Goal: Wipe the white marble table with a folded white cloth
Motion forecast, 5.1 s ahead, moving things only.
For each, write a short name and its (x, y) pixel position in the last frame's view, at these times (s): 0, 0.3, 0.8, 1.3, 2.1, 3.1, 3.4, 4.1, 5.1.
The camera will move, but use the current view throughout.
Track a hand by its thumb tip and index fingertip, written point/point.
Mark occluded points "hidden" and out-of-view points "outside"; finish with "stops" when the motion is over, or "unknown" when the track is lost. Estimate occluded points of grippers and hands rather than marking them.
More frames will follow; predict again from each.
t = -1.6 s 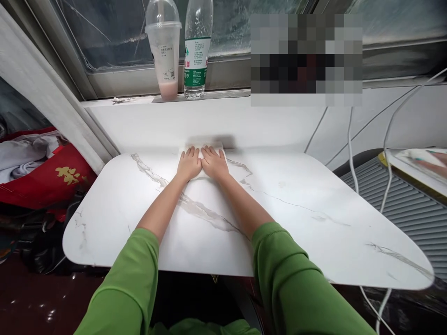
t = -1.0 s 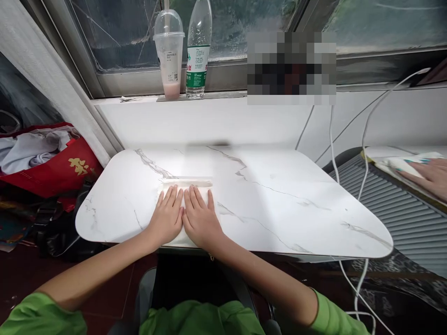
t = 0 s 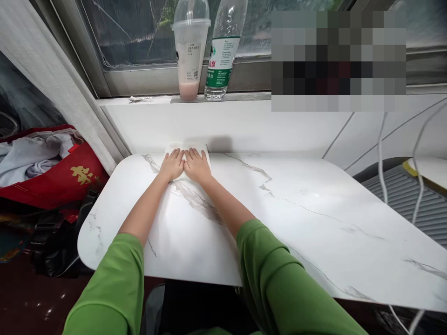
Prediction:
folded white cloth: (186, 160) (183, 194) (149, 215) (143, 168) (167, 174) (247, 160) (245, 158) (272, 207) (307, 165)
left hand: (183, 159)/(184, 150) (179, 193)/(182, 179) (137, 221)/(144, 202) (135, 167)/(141, 158) (163, 176)/(163, 165) (244, 154)/(239, 149) (244, 151)/(240, 147) (278, 203)/(262, 187) (316, 162)/(309, 152)
right hand: (186, 160)/(187, 150) (184, 195)/(185, 179) (139, 228)/(144, 204) (137, 171)/(141, 159) (165, 180)/(164, 165) (246, 158)/(238, 150) (247, 153)/(238, 147) (274, 208)/(264, 187) (318, 164)/(303, 152)

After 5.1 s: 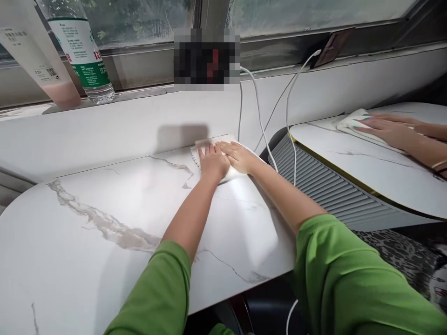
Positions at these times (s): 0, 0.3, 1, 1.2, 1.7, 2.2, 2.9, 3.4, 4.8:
folded white cloth: (219, 158) (215, 154) (199, 239) (189, 232) (168, 167) (168, 174) (148, 241) (130, 178) (90, 222)
left hand: (221, 155)/(217, 145) (217, 147)/(213, 141) (202, 237)/(202, 212) (189, 231)/(187, 207) (163, 164)/(165, 154) (165, 175)/(165, 163) (144, 243)/(147, 218) (123, 180)/(129, 167) (79, 227)/(92, 206)
right hand: (225, 156)/(214, 146) (221, 148)/(211, 139) (205, 239)/(194, 211) (194, 231)/(181, 207) (169, 164)/(165, 153) (170, 175)/(167, 162) (149, 242)/(145, 216) (129, 179)/(129, 166) (79, 231)/(88, 205)

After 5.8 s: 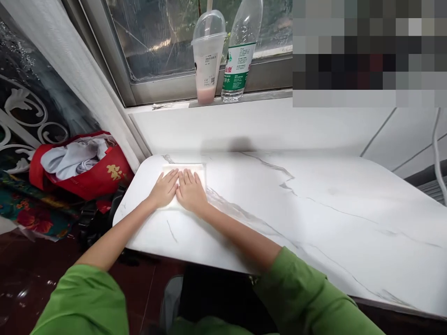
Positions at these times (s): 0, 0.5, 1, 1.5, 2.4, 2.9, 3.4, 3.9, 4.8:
folded white cloth: (181, 184) (141, 222) (161, 168) (166, 158) (199, 221) (198, 162) (200, 160) (229, 208) (246, 165)
left hand: (175, 184)/(180, 173) (136, 223)/(143, 204) (159, 167)/(163, 159) (163, 158)/(166, 151) (195, 220)/(198, 201) (197, 160)/(198, 152) (197, 158)/(198, 150) (231, 211)/(228, 194) (245, 163)/(242, 154)
right hand: (177, 187)/(180, 172) (134, 229)/(141, 205) (159, 169)/(163, 158) (164, 160)/(167, 150) (197, 223)/(195, 202) (200, 162)/(198, 152) (201, 160)/(200, 149) (236, 212)/(228, 193) (250, 164)/(242, 154)

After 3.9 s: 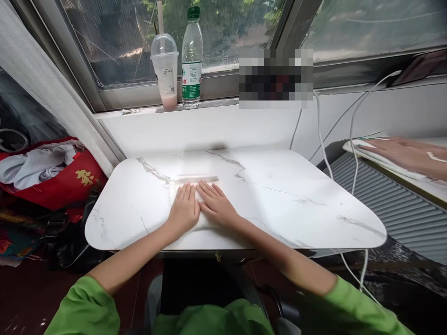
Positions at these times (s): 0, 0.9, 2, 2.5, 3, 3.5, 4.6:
folded white cloth: (196, 199) (209, 162) (252, 208) (250, 185) (235, 159) (239, 158) (305, 180)
left hand: (196, 201)/(195, 187) (208, 161)/(206, 153) (268, 212)/(254, 192) (257, 185)/(250, 171) (238, 156)/(235, 149) (240, 157)/(237, 148) (321, 185)/(311, 167)
right hand: (200, 201)/(194, 187) (212, 161)/(206, 154) (265, 208)/(251, 189) (259, 183)/(246, 171) (241, 154)/(233, 149) (244, 156)/(239, 148) (322, 181)/(303, 167)

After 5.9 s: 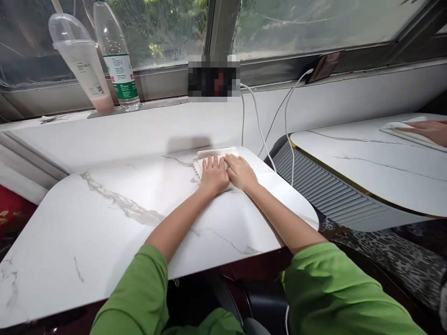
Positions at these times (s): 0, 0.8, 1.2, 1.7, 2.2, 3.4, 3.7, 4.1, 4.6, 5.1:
folded white cloth: (220, 168) (183, 217) (171, 165) (169, 165) (156, 219) (138, 171) (134, 197) (100, 226) (98, 189) (101, 182)
left hand: (225, 170)/(221, 158) (184, 222)/(187, 201) (168, 166)/(170, 158) (169, 164)/(168, 156) (156, 226)/(155, 206) (134, 169)/(136, 161) (126, 198)/(132, 186) (92, 232)/(97, 215) (91, 189)/(97, 180) (94, 181)/(99, 172)
right hand: (228, 167)/(221, 157) (188, 220)/(180, 198) (171, 165)/(172, 155) (171, 163)/(171, 154) (159, 226)/(155, 207) (137, 171)/(138, 161) (132, 202)/(132, 186) (95, 237)/(94, 219) (91, 194)/(95, 180) (96, 184)/(98, 173)

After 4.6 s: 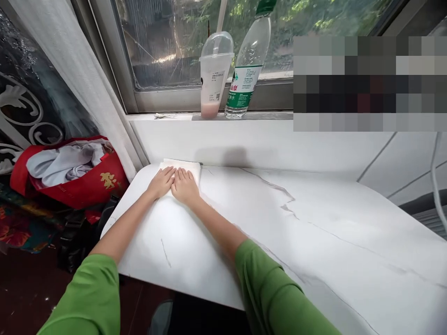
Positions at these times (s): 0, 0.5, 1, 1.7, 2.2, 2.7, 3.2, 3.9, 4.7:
folded white cloth: (177, 179) (179, 172) (160, 245) (157, 183) (162, 170) (159, 180) (170, 241) (204, 176) (220, 196)
left hand: (173, 177)/(176, 170) (175, 170)/(177, 163) (152, 251)/(158, 227) (153, 186)/(156, 175) (158, 168)/(161, 160) (156, 183)/(158, 172) (170, 247)/(170, 223) (203, 178)/(202, 167) (219, 200)/(216, 185)
right hand: (174, 182)/(176, 170) (177, 174)/(178, 163) (153, 258)/(154, 228) (151, 190)/(154, 177) unknown

